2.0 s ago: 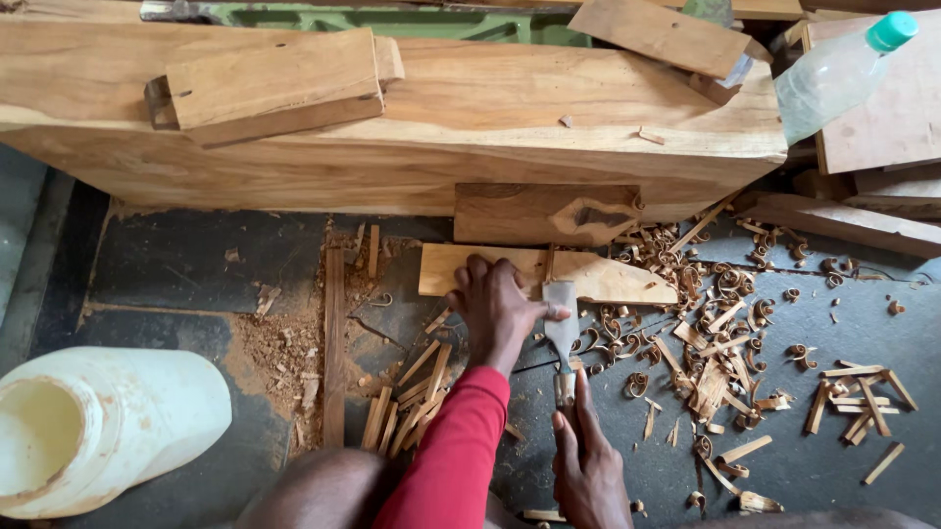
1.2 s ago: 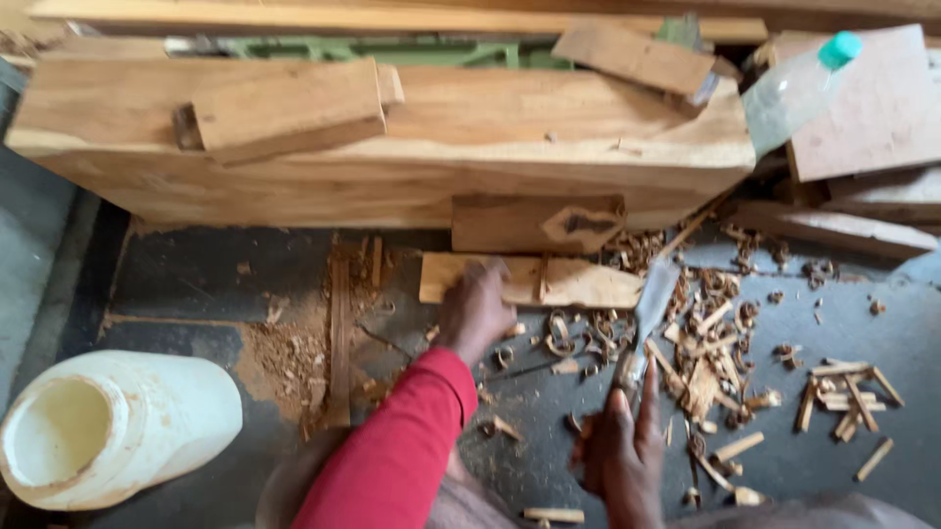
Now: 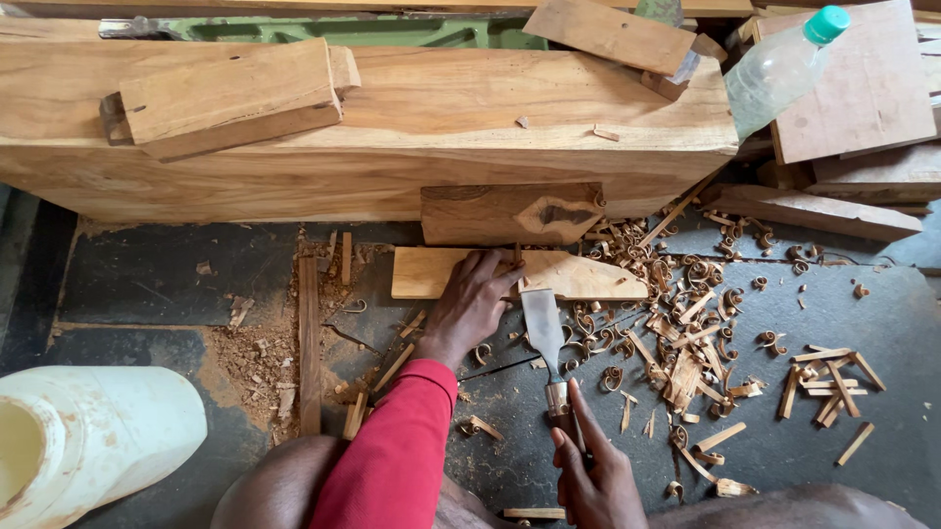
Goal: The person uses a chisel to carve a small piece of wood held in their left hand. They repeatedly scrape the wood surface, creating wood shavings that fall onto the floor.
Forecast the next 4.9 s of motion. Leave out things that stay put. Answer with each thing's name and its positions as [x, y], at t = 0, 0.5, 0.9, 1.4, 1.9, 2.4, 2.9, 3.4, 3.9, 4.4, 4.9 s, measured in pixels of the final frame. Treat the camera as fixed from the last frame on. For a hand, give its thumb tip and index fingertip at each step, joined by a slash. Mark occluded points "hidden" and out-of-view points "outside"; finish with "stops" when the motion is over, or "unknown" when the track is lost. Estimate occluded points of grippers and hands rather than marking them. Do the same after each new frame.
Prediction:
wide chisel with wooden handle: [556, 391] [551, 392] [548, 385] [545, 366] [550, 344] [568, 396] [551, 392] [545, 371] [526, 335] [625, 385] [589, 380]
left hand: [501, 304]/[520, 268] [536, 315]/[519, 274] [544, 322]/[474, 244] [538, 302]/[471, 247] [495, 284]/[459, 252] [488, 292]/[520, 268] [492, 296]/[518, 276] [540, 311]/[477, 250] [529, 267]/[469, 246] [517, 262]/[506, 258] [496, 256]/[488, 257]
right hand: [557, 438]/[575, 386] [548, 431]/[569, 381] [546, 423]/[569, 370] [543, 399]/[566, 350] [541, 383]/[568, 334] [567, 433]/[587, 381] [549, 425]/[569, 380] [539, 397]/[562, 344] [517, 359]/[541, 308] [618, 412]/[647, 373] [588, 413]/[607, 366]

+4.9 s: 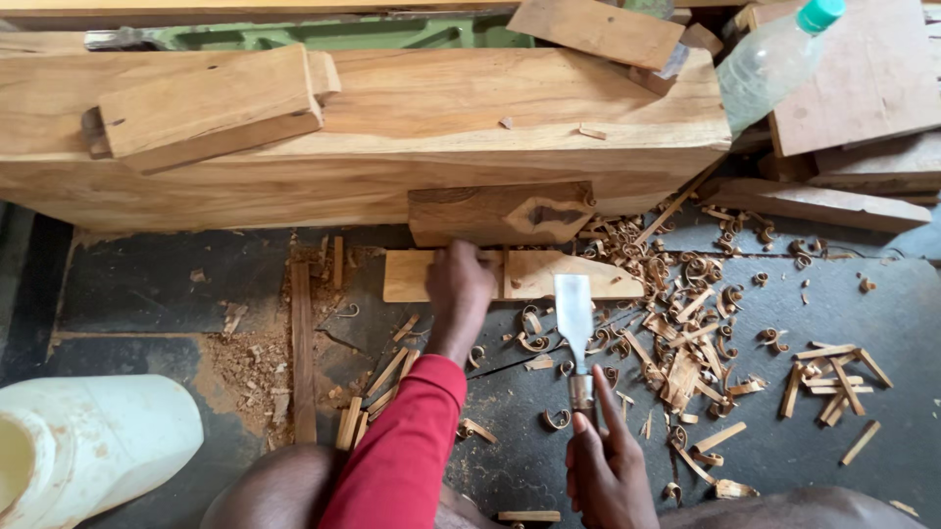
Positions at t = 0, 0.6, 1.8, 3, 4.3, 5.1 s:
wide chisel with wooden handle: [581, 385] [551, 371] [535, 368] [603, 365] [521, 379] [512, 341]
left hand: [489, 259]/[481, 260] [514, 270]/[490, 265] [524, 298]/[482, 260] [483, 272]/[502, 247] [518, 319]/[463, 237] [514, 275]/[461, 251]
right hand: [578, 419]/[599, 370] [548, 413]/[562, 358] [527, 392]/[551, 349] [591, 390]/[621, 348] [516, 408]/[531, 361] [507, 364]/[527, 322]

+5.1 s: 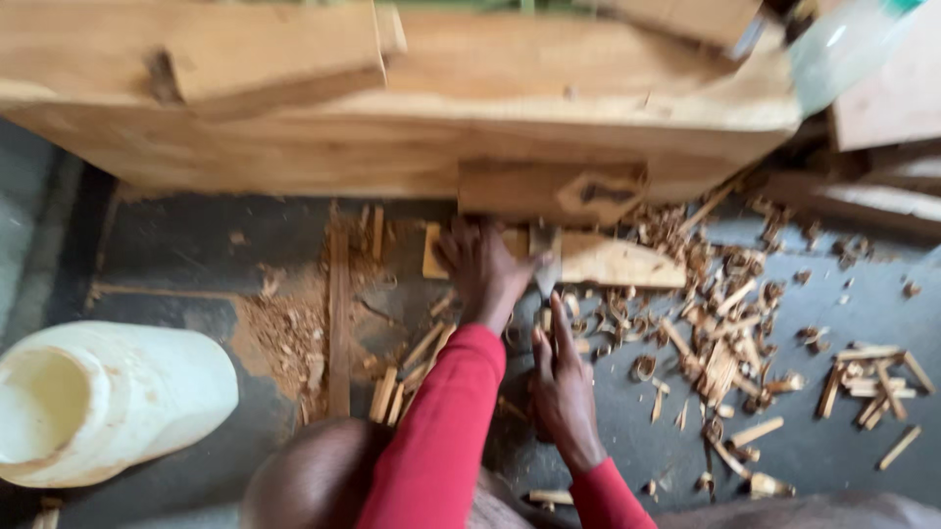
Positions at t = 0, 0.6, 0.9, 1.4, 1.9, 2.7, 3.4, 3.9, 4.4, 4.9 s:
wide chisel with wooden handle: [544, 312] [569, 366] [559, 367] [551, 351] [538, 309] [641, 379] [645, 378] [646, 377] [621, 373] [599, 372]
small brown wooden peg: [538, 241] [539, 242] [540, 242] [534, 237] [537, 236] [540, 236] [624, 253] [674, 291] [548, 253] [547, 251]
left hand: [547, 244]/[492, 218] [546, 240]/[528, 239] [546, 243]/[525, 242] [549, 291]/[506, 256] [532, 237]/[499, 233] [556, 242]/[549, 236] [607, 265]/[592, 256] [653, 309]/[659, 278] [549, 272]/[544, 271] [550, 251]/[541, 256]
right hand: [539, 334]/[560, 292] [564, 392]/[582, 352] [558, 397]/[574, 349] [548, 376]/[563, 328] [533, 332]/[553, 298] [647, 398]/[654, 361] [649, 394]/[657, 358] [647, 393]/[657, 356] [620, 394]/[633, 353] [596, 393]/[610, 352]

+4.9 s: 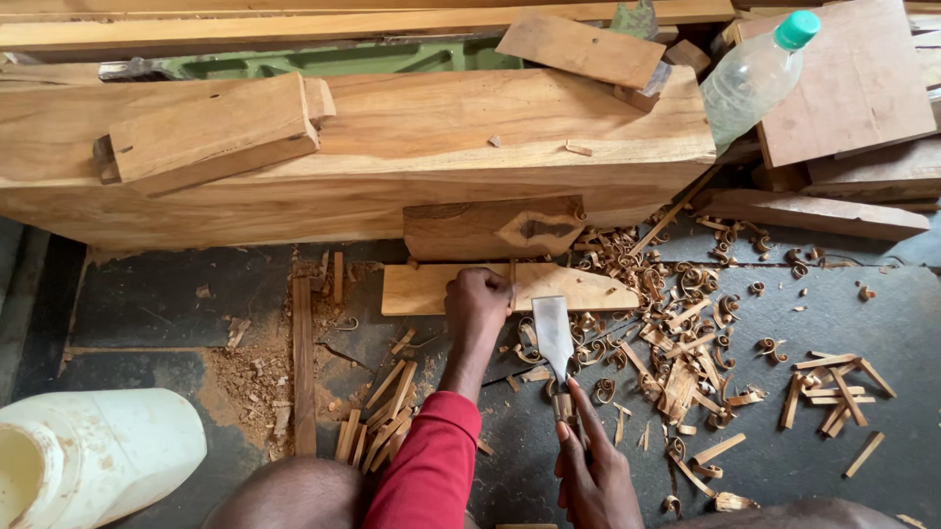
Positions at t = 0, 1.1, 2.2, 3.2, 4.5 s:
wide chisel with wooden handle: [563, 400] [550, 400] [518, 345] [568, 389] [535, 397]
left hand: [516, 283]/[508, 289] [505, 280]/[491, 285] [511, 276]/[447, 249] [535, 281]/[522, 275] [521, 301]/[485, 266]
right hand: [559, 421]/[575, 379] [545, 428]/[560, 379] [517, 367]/[529, 319] [558, 414]/[581, 368] [531, 423]/[545, 372]

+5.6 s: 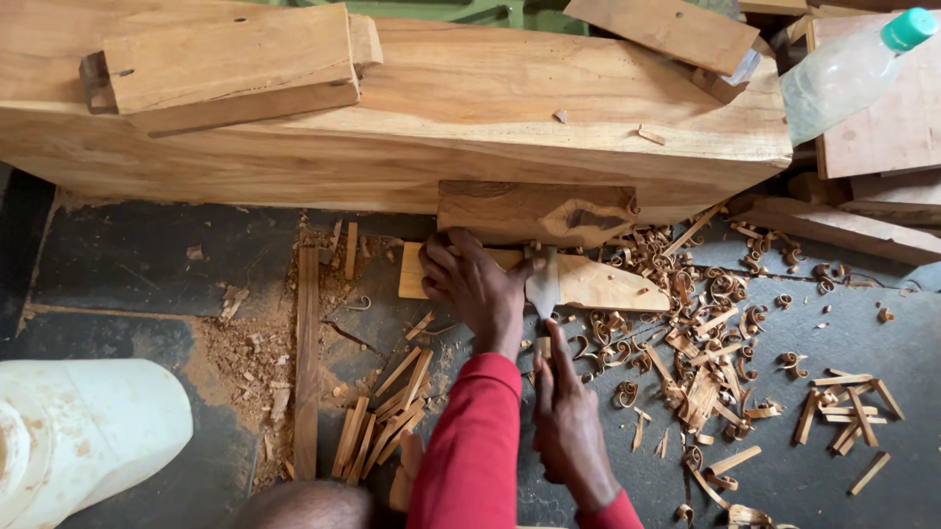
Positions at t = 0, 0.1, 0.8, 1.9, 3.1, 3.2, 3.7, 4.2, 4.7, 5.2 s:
wide chisel with wooden handle: [544, 339] [542, 337] [652, 424] [552, 396] [541, 360] [538, 345] [598, 383] [566, 388] [607, 412] [607, 412]
small brown wooden peg: hidden hidden hidden [520, 268] [527, 258] [527, 259] [526, 265] [560, 283] [639, 383] [845, 419]
left hand: [544, 263]/[453, 233] [542, 259]/[460, 234] [536, 258]/[525, 249] [524, 267]/[490, 266] [532, 289]/[493, 272] [531, 275]/[501, 268] [539, 278]/[507, 260] [558, 280]/[554, 276] [647, 387]/[630, 366] [432, 356]/[435, 335]
right hand: [541, 366]/[558, 324] [536, 355]/[557, 307] [662, 440]/[665, 403] [548, 422]/[562, 374] [541, 380]/[551, 335] [536, 364]/[550, 327] [593, 406]/[610, 372] [564, 428]/[579, 364] [647, 434]/[650, 379] [833, 444]/[861, 427]

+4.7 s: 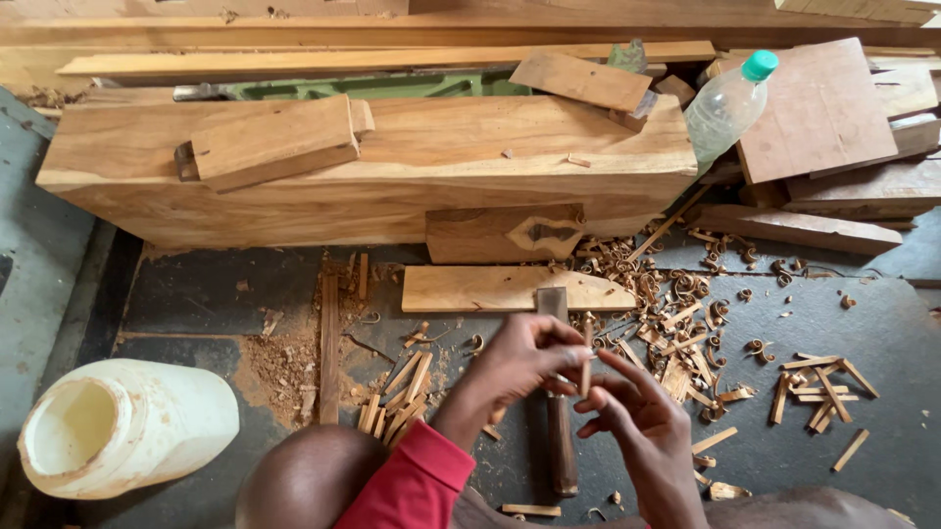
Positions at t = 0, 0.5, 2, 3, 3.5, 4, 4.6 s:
wide chisel with wooden handle: [557, 391] [557, 391] [557, 391] [578, 381] [589, 369] [549, 382] [539, 386]
small brown wooden peg: [587, 357] [821, 405] hidden hidden hidden hidden hidden
small pale wooden stick: hidden hidden [446, 354] [500, 287] [509, 277] stops
left hand: [584, 355]/[580, 345] [437, 358]/[440, 341] [445, 347]/[435, 339] [491, 291]/[484, 291] [517, 288]/[498, 286] [526, 292]/[503, 292] [528, 293]/[502, 289]
right hand: [596, 398]/[603, 358] [811, 429]/[838, 411] [634, 411]/[633, 385] [574, 416]/[589, 378] [577, 420]/[608, 376] [552, 427]/[567, 375] [543, 432]/[559, 379]

